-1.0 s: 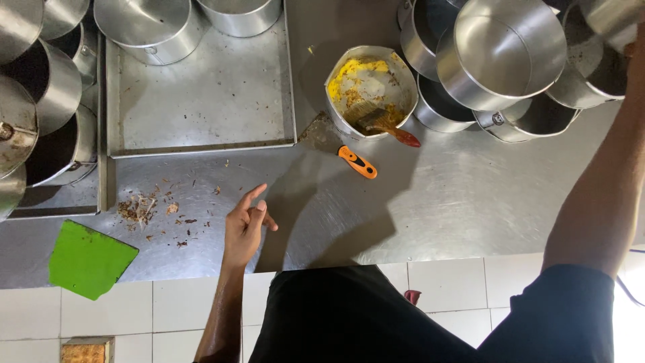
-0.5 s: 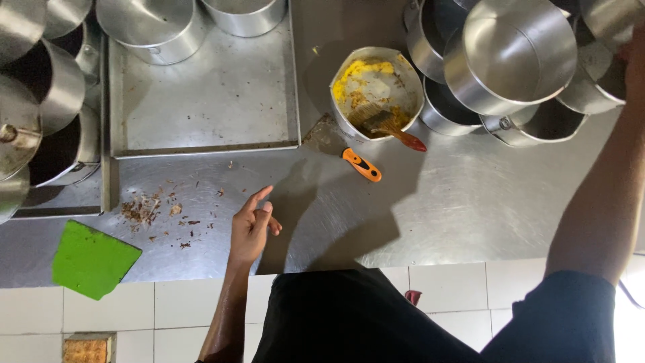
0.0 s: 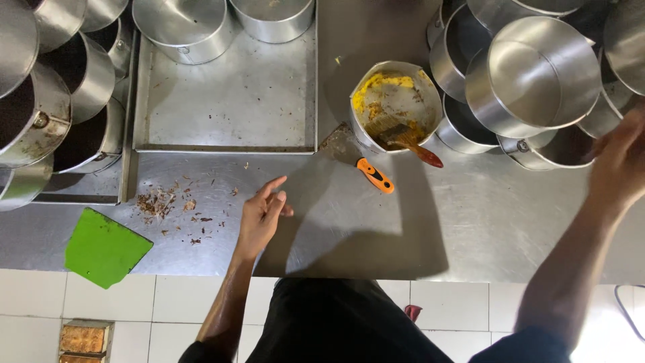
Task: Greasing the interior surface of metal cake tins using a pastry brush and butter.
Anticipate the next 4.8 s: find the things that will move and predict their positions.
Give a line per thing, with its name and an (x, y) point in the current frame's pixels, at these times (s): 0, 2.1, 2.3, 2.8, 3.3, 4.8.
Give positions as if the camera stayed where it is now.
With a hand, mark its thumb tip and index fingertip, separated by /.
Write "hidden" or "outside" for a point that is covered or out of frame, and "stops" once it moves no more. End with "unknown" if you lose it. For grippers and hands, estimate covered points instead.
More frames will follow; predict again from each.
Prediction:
orange-handled metal scraper: (360, 162) (360, 162) (362, 175) (422, 241) (369, 218) (350, 191)
round metal cake tin: hidden hidden (279, 17) (308, 193) (335, 209) (336, 201)

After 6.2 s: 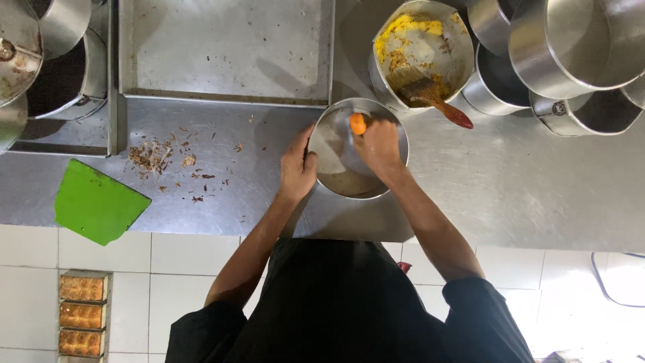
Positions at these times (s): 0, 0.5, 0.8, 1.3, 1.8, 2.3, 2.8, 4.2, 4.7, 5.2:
orange-handled metal scraper: (356, 129) (335, 147) (352, 130) (351, 130) (343, 135) (352, 106) (327, 126) (323, 143) (322, 143) (321, 127)
left hand: (308, 154)/(313, 124) (310, 149)/(313, 124) (308, 151)/(311, 122) (307, 150)/(311, 120) (307, 150)/(310, 123) (304, 150)/(309, 121) (305, 148)/(309, 120) (321, 185)/(302, 144) (320, 183)/(303, 143) (317, 180)/(301, 140)
right hand: (354, 130)/(369, 134) (337, 158)/(332, 152) (346, 129)/(352, 130) (345, 139)/(349, 134) (346, 137)/(348, 130) (344, 118)/(349, 116) (326, 131)/(340, 128) (326, 145)/(335, 136) (328, 150)/(321, 144) (324, 141)/(331, 134)

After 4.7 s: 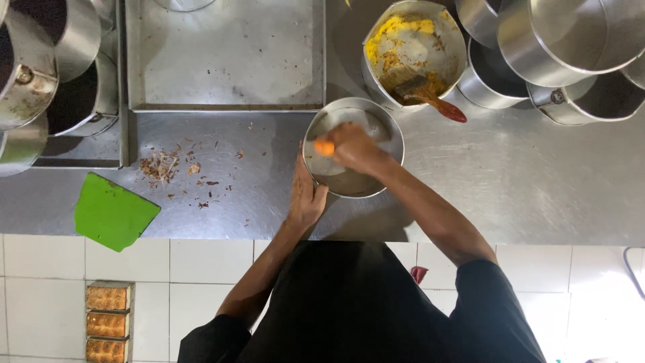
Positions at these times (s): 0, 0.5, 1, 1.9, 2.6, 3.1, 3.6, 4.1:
orange-handled metal scraper: (324, 145) (322, 130) (315, 160) (328, 140) (329, 175) (341, 184) (346, 169) (347, 177)
round metal cake tin: (354, 148) (353, 148) (351, 147) (351, 152) (352, 159) stops
left hand: (321, 184)/(302, 145) (319, 180)/(301, 143) (316, 175)/(302, 142) (306, 174)/(303, 132) (303, 157)/(304, 136) stops
right hand: (330, 151)/(323, 146) (325, 142)/(332, 136) (320, 160)/(317, 156) (328, 144)/(320, 132) (333, 176)/(323, 174) (339, 191)/(342, 189) (345, 164)/(340, 161) (345, 180)/(343, 177)

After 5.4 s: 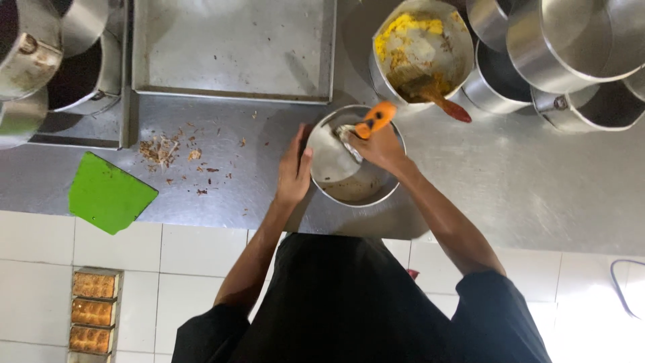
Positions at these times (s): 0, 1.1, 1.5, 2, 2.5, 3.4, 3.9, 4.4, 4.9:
orange-handled metal scraper: (363, 130) (326, 148) (320, 127) (308, 146) (333, 128) (323, 148) (333, 141) (334, 191) (322, 161)
round metal cake tin: (356, 156) (353, 152) (351, 153) (348, 151) (348, 153) (349, 158) (351, 159) (353, 167) (355, 171)
left hand: (308, 150)/(302, 129) (316, 174)/(305, 134) (314, 174)/(306, 134) (311, 171)/(304, 133) (319, 178)/(287, 142) (302, 172)/(302, 133) (315, 183)/(291, 141) (313, 189)/(304, 149) (311, 188)/(309, 149)
right hand: (351, 136)/(359, 131) (327, 145)/(327, 140) (321, 130)/(328, 128) (313, 148)/(314, 141) (331, 134)/(339, 131) (320, 161)/(321, 156) (330, 152)/(330, 147) (335, 191)/(329, 188) (325, 164)/(323, 158)

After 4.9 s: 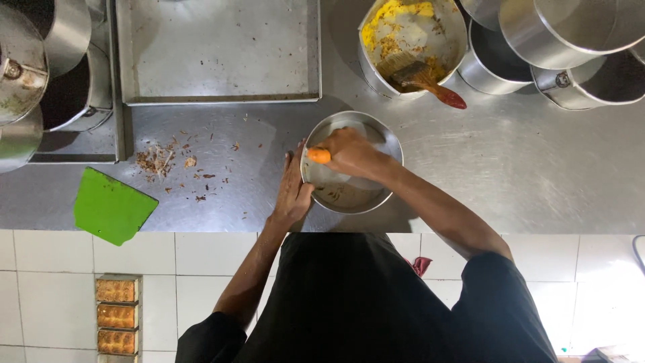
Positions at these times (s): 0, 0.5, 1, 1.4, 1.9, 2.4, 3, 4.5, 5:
orange-handled metal scraper: (319, 155) (317, 163) (316, 158) (314, 165) (311, 161) (325, 155) (333, 140) (328, 168) (345, 190)
left hand: (309, 184)/(303, 144) (308, 183)/(302, 142) (306, 181)/(302, 143) (307, 181)/(302, 141) (306, 177)/(304, 146) (321, 192)/(297, 156) (316, 190)/(302, 156) (309, 133)/(316, 119) (310, 135)/(317, 122)
right hand: (322, 158)/(319, 152) (325, 167)/(314, 164) (327, 163)/(312, 156) (321, 164)/(314, 159) (320, 165)/(313, 156) (328, 159)/(322, 145) (329, 145)/(336, 141) (331, 178)/(331, 175) (351, 187)/(349, 186)

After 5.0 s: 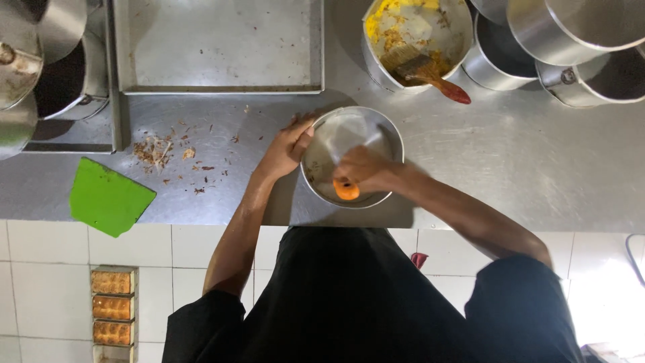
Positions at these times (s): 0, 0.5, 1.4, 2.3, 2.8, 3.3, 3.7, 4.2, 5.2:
orange-handled metal scraper: (344, 186) (339, 151) (347, 163) (344, 189) (335, 143) (333, 182) (358, 138) (325, 178) (310, 175)
right hand: (349, 183)/(347, 182) (349, 155)/(341, 152) (351, 159)/(346, 156) (346, 185)/(347, 184) (343, 151)/(337, 147) (339, 186)/(340, 184) (347, 143)/(350, 137) (327, 171)/(324, 167) (324, 172)/(325, 172)

